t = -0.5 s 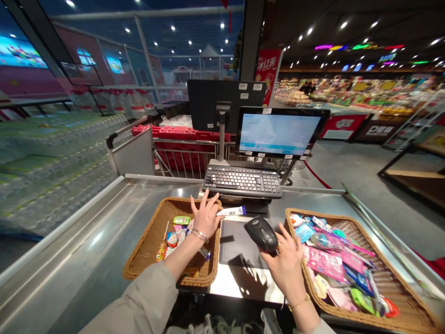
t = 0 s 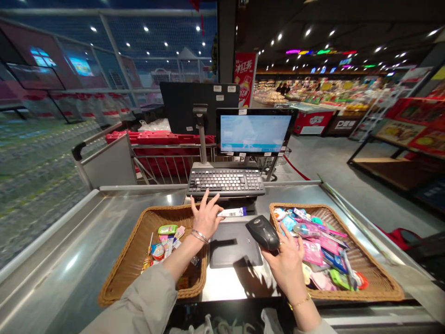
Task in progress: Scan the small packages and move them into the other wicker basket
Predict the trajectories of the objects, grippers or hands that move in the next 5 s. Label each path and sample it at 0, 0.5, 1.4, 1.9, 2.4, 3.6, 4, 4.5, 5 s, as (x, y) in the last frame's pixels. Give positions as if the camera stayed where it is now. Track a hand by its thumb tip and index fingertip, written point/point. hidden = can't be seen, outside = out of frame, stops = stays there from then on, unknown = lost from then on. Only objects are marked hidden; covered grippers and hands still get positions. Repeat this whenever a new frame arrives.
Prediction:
black handheld barcode scanner: (264, 233) (285, 237) (336, 254) (375, 273) (352, 257) (240, 228) (221, 235) (212, 238) (211, 237)
white and purple stick packet: (233, 212) (254, 213) (292, 217) (311, 234) hidden hidden hidden hidden hidden
left hand: (222, 216)/(222, 213) (242, 214)/(243, 211) (280, 218)/(282, 217) (297, 227)/(304, 226) (291, 227)/(298, 218) (199, 233)/(200, 222) (172, 242)/(174, 231) (159, 252)/(167, 241) (165, 253)/(172, 252)
right hand: (264, 246)/(264, 238) (285, 250)/(286, 246) (329, 264)/(334, 259) (365, 279)/(369, 281) (345, 265)/(350, 264) (239, 239)/(242, 236) (221, 247)/(222, 243) (210, 249)/(213, 247) (210, 247)/(213, 244)

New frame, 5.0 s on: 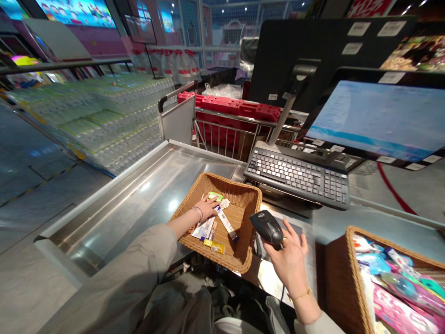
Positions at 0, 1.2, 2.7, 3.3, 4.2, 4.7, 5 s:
black handheld barcode scanner: (267, 228) (273, 232) (295, 238) (300, 241) (311, 246) (336, 252) (352, 261)
long white and purple stick packet: (209, 227) (223, 215) (259, 197) (267, 198) (272, 198) (286, 201) (296, 204)
left hand: (210, 215)/(217, 217) (215, 213)/(216, 208) (248, 200)/(243, 202) (257, 202)/(252, 205) (266, 202)/(260, 205) (282, 204)/(274, 207) (294, 208)/(285, 209)
right hand: (265, 239)/(267, 235) (271, 243)/(273, 238) (295, 252)/(294, 247) (299, 257)/(299, 254) (310, 262)/(310, 256) (333, 268)/(336, 259) (347, 274)/(355, 263)

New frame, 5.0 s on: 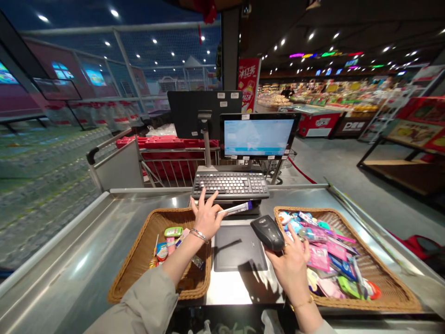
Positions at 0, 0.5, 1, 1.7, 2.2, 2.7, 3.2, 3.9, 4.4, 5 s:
black handheld barcode scanner: (268, 234) (287, 239) (313, 246) (357, 261) (387, 277) (364, 261) (301, 233) (249, 231) (225, 239) (220, 244)
long white and purple stick packet: (237, 209) (251, 210) (266, 212) (290, 220) (316, 216) (308, 221) stops
left hand: (225, 212)/(221, 216) (241, 211)/(237, 215) (259, 213)/(255, 215) (286, 219)/(281, 220) (313, 217)/(313, 212) (300, 220)/(299, 198) (246, 218)/(245, 199) unknown
right hand: (268, 245)/(270, 234) (286, 251)/(290, 243) (308, 258)/(314, 251) (351, 272)/(356, 270) (377, 285)/(383, 286) (357, 270)/(362, 268) (297, 243)/(300, 240) (248, 242)/(251, 237) (225, 250)/(227, 243) (218, 255)/(222, 251)

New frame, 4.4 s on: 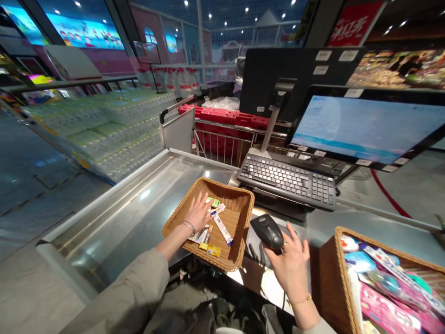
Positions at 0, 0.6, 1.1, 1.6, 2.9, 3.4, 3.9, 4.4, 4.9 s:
black handheld barcode scanner: (268, 233) (259, 234) (263, 234) (264, 235) (268, 234) (270, 233) (275, 235) (282, 239) (287, 241)
thin tan snack stick with barcode: hidden hidden hidden (214, 211) (226, 209) (239, 206) (249, 205) (254, 206) (258, 206)
left hand: (211, 215)/(213, 201) (205, 227)/(215, 216) (206, 235)/(216, 231) (211, 228)/(210, 233) (221, 209)/(220, 208) (233, 209)/(231, 207) (241, 205)/(240, 206) (248, 205)/(246, 206) (251, 206)/(249, 207)
right hand: (266, 244)/(269, 238) (257, 244)/(260, 242) (261, 243)/(264, 242) (261, 244)/(264, 242) (265, 245)/(268, 244) (270, 245)/(271, 240) (277, 249)/(275, 242) (285, 255)/(282, 247) (290, 258)/(287, 248)

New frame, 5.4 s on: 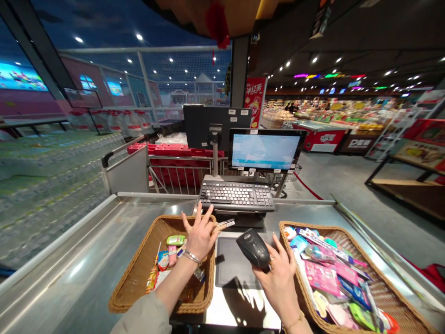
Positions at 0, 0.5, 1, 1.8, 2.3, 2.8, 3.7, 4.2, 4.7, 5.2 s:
black handheld barcode scanner: (254, 250) (268, 251) (288, 255) (320, 268) (353, 280) (389, 297) (328, 260) (279, 244) (247, 244) (231, 250)
thin tan snack stick with barcode: (225, 225) (238, 226) (255, 228) (280, 234) (301, 241) (334, 258) hidden hidden hidden hidden
left hand: (218, 228)/(216, 229) (232, 227)/(230, 227) (248, 228)/(247, 227) (272, 232)/(271, 229) (291, 237)/(291, 234) (322, 253)/(323, 248) (280, 235)/(282, 224) (240, 233)/(241, 222) (210, 241)/(212, 230) (192, 252)/(195, 239)
right hand: (257, 262)/(255, 258) (272, 264)/(271, 253) (287, 269)/(287, 264) (315, 279)/(323, 272) (344, 288)/(353, 285) (375, 302)/(386, 307) (323, 270)/(327, 269) (276, 255)/(280, 251) (247, 255)/(248, 250) (231, 262)/(233, 260)

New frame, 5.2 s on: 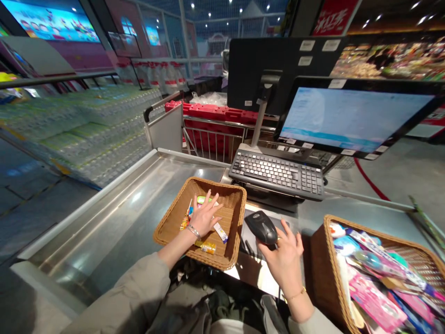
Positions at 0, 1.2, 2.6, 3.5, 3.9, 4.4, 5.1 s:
black handheld barcode scanner: (262, 228) (255, 233) (260, 232) (266, 233) (266, 231) (267, 228) (282, 234)
small yellow snack packet: (207, 247) (207, 247) (202, 232) (206, 228) (206, 225) (219, 209) (256, 205)
left hand: (220, 217)/(224, 206) (196, 249)/(202, 239) (201, 225)/(202, 226) (199, 240)/(201, 228) (201, 225)/(202, 219) (209, 210)/(206, 210) (244, 206)/(240, 204)
right hand: (261, 240)/(262, 238) (252, 242)/(255, 239) (258, 243)/(260, 241) (263, 243)/(266, 240) (265, 241)/(266, 238) (267, 240)/(269, 232) (286, 250)/(284, 242)

